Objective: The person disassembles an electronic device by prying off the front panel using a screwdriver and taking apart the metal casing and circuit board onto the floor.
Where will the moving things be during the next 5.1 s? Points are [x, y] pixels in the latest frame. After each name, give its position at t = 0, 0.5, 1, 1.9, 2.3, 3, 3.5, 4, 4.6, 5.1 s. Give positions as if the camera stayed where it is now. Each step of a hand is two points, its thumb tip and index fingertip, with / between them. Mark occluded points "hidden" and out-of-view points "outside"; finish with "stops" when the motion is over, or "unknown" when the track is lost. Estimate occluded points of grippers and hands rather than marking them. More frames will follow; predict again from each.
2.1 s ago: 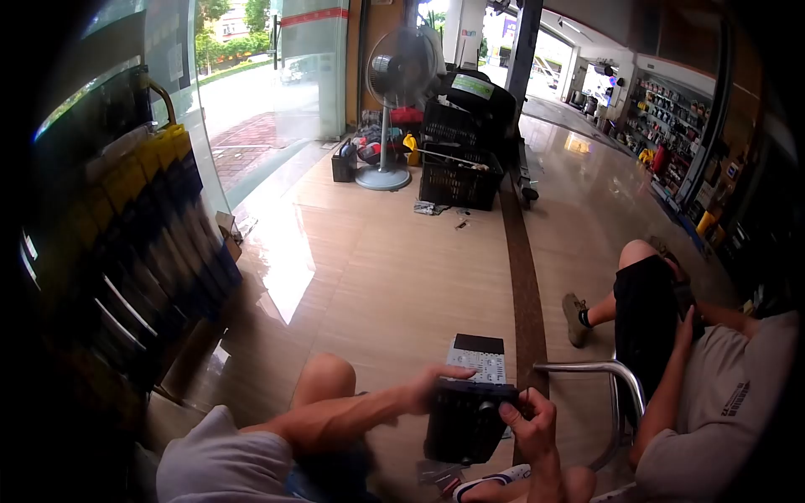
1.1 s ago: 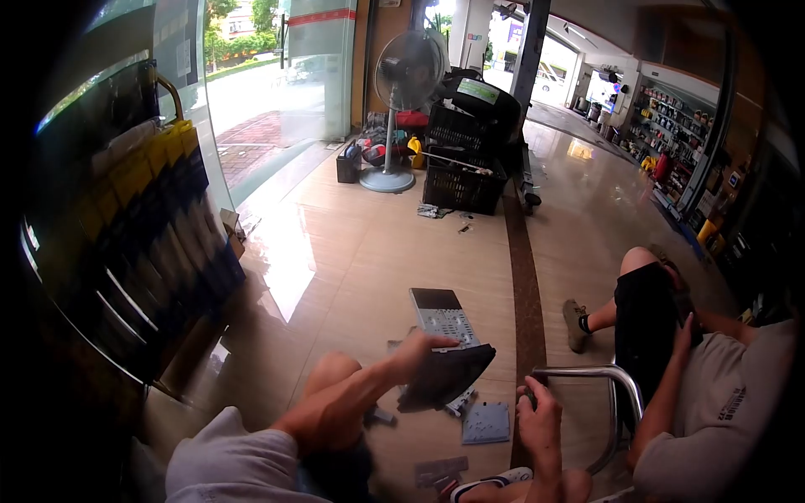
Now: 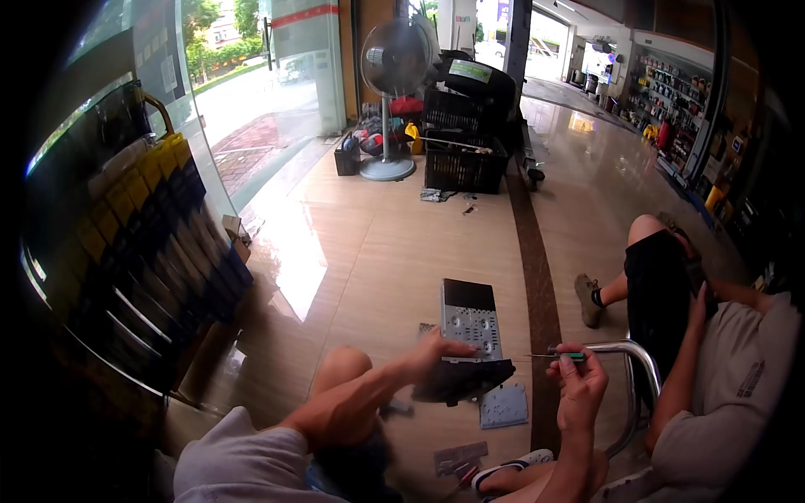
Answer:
perforated metal car stereo chassis: [470, 323] [487, 344] [493, 351] [488, 353] [488, 356] [484, 358] [482, 356] [485, 347] [454, 315] [447, 312]
black front panel with green circuit board: [463, 380] [478, 402] [477, 407] [473, 409] [471, 412] [466, 410] [462, 412] [476, 404] [472, 365] [465, 363]
green-handled screwdriver: [561, 356] [564, 361] [542, 367] [528, 370] [529, 373] [519, 375] [518, 374] [541, 357] hidden hidden
left hand: [472, 351]/[481, 339] [478, 373]/[488, 359] [482, 379]/[496, 360] [479, 381]/[491, 362] [479, 385]/[492, 369] [478, 384]/[489, 372] [478, 380]/[487, 369] [471, 352]/[489, 367] [469, 331]/[477, 328] [463, 328]/[470, 326]
right hand: [565, 355]/[568, 346] [593, 340]/[581, 338] [571, 337]/[554, 334] [552, 339]/[534, 336] [554, 341]/[533, 335] [537, 338]/[517, 341] [536, 339]/[515, 340] [561, 334]/[543, 331] [472, 381]/[539, 332] [442, 383]/[511, 327]

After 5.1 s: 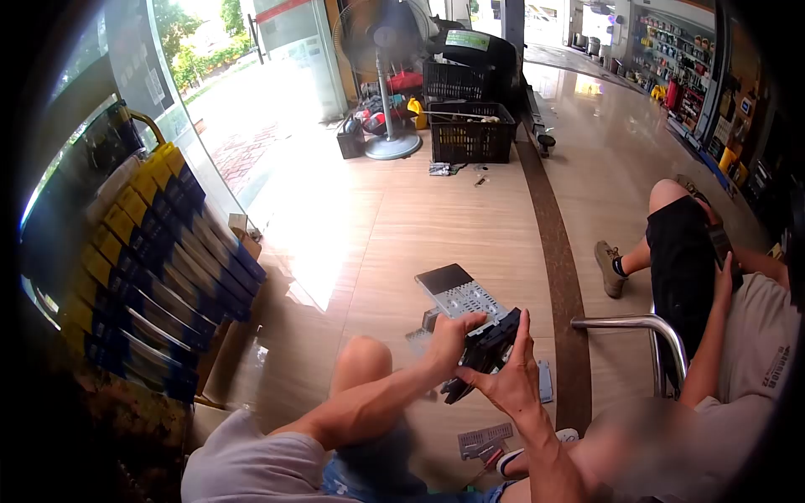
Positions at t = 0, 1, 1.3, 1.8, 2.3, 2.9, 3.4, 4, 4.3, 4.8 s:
black front panel with green circuit board: [483, 352] [482, 352] [484, 349] [482, 343] [469, 346] [470, 344] [465, 348] hidden hidden hidden
green-handled screwdriver: hidden hidden hidden hidden hidden hidden [536, 355] [587, 392] [592, 385] [545, 372]
left hand: [479, 314]/[486, 311] [480, 310]/[493, 314] [479, 307]/[496, 314] [475, 308]/[490, 308] [460, 306]/[474, 303] [454, 306]/[465, 301] [444, 315]/[460, 311] unknown
right hand: [459, 376]/[530, 310] [462, 366]/[531, 313] [457, 366]/[532, 310] [454, 369]/[532, 308] [494, 342]/[514, 320] [509, 329]/[511, 328] [513, 348]/[521, 348] [612, 358]/[582, 378] [648, 343]/[604, 367] [599, 328]/[562, 327]

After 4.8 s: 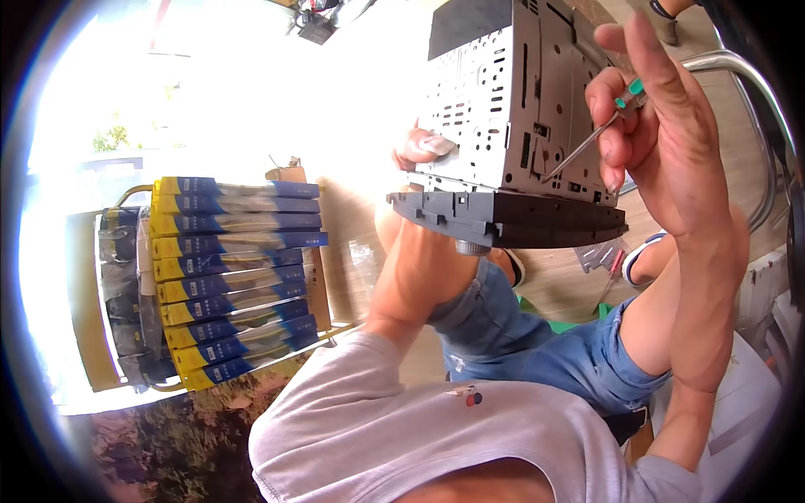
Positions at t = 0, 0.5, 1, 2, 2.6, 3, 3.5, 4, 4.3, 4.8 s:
perforated metal car stereo chassis: hidden hidden hidden hidden hidden [519, 125] [536, 148] [505, 143] [470, 135] [474, 145]
black front panel with green circuit board: hidden hidden hidden hidden hidden [539, 205] [551, 277] stops
green-handled screwdriver: [606, 123] [580, 151] [584, 160] [613, 118] [598, 77] [611, 116] [605, 108] [683, 121] [657, 81] [589, 114]
right hand: [651, 6]/[596, 39] outside/[562, 60] [590, 2]/[563, 67] [599, 53]/[568, 89] [602, 65]/[590, 142] [593, 96]/[589, 141] [607, 51]/[593, 75] [678, 44]/[670, 61] [635, 80]/[636, 95] [559, 115]/[567, 115]

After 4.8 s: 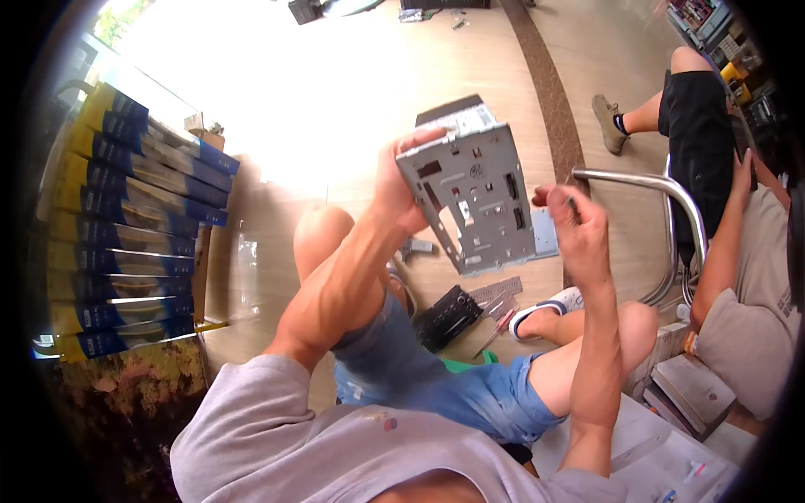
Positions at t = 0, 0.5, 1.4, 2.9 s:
perforated metal car stereo chassis: [468, 191] [506, 207] [511, 218] [469, 214]
green-handled screwdriver: [566, 201] [550, 209] [555, 203] hidden
left hand: [429, 136]/[454, 133] [476, 142]/[507, 149] [495, 153]/[524, 162] [425, 153]/[444, 149]
right hand: [548, 195]/[543, 194] [533, 204]/[538, 203] [541, 192]/[549, 192] [512, 249]/[497, 248]

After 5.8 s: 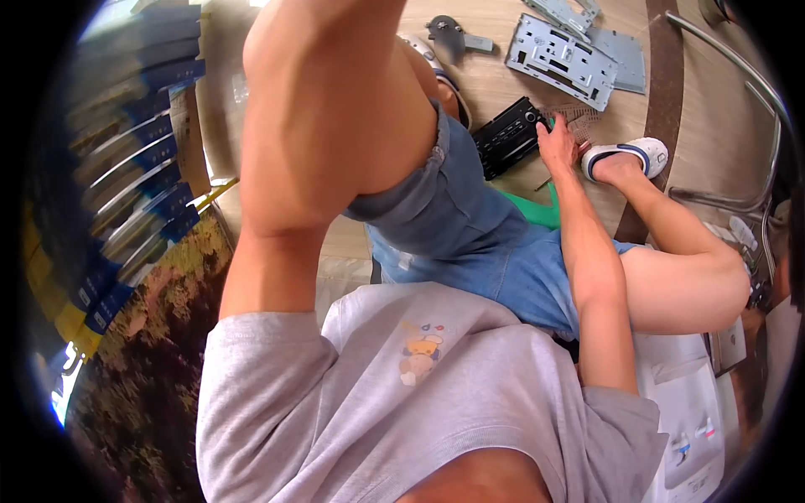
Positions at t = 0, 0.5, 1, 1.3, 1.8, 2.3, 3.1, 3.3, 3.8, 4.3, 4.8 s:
black front panel with green circuit board: [508, 136] [510, 139] [511, 151] [512, 147] [539, 171] hidden hidden hidden hidden hidden [744, 63]
green-handled screwdriver: hidden [548, 122] [551, 136] [554, 130] [563, 160] hidden [775, 226] hidden hidden hidden hidden

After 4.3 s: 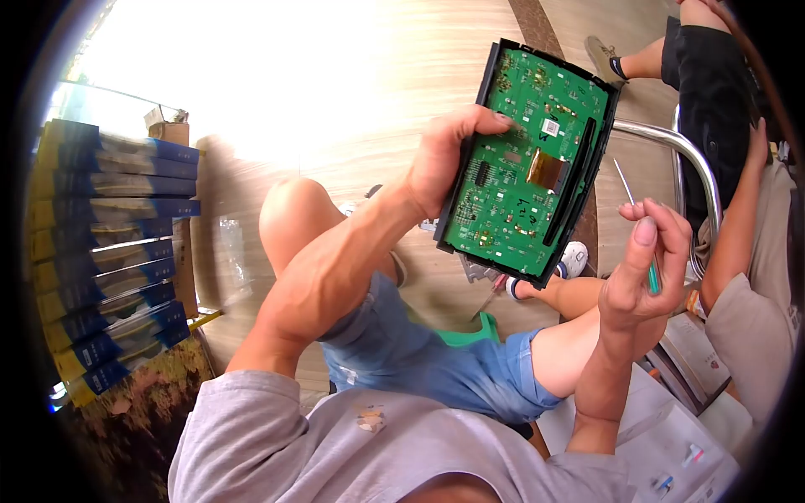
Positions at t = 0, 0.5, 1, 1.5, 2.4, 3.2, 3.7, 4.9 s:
black front panel with green circuit board: [527, 162] [531, 180] [536, 195] [537, 194] [534, 197] [532, 180] [581, 209] [556, 238]
green-handled screwdriver: [642, 236] [619, 229] [609, 212] [588, 221] [601, 224] hidden hidden hidden
left hand: [497, 116]/[518, 132] [510, 133]/[529, 151] [522, 153]/[536, 175] [521, 153]/[536, 174] [524, 160]/[539, 177] [520, 137]/[536, 158] [481, 170]/[459, 150] [471, 170]/[464, 140]
right hand: [646, 227]/[647, 201] [600, 232]/[620, 213] [589, 208]/[598, 190] [571, 215]/[580, 202] [586, 211]/[598, 198] [575, 186]/[548, 193] [588, 219]/[578, 224] [538, 263]/[539, 267]

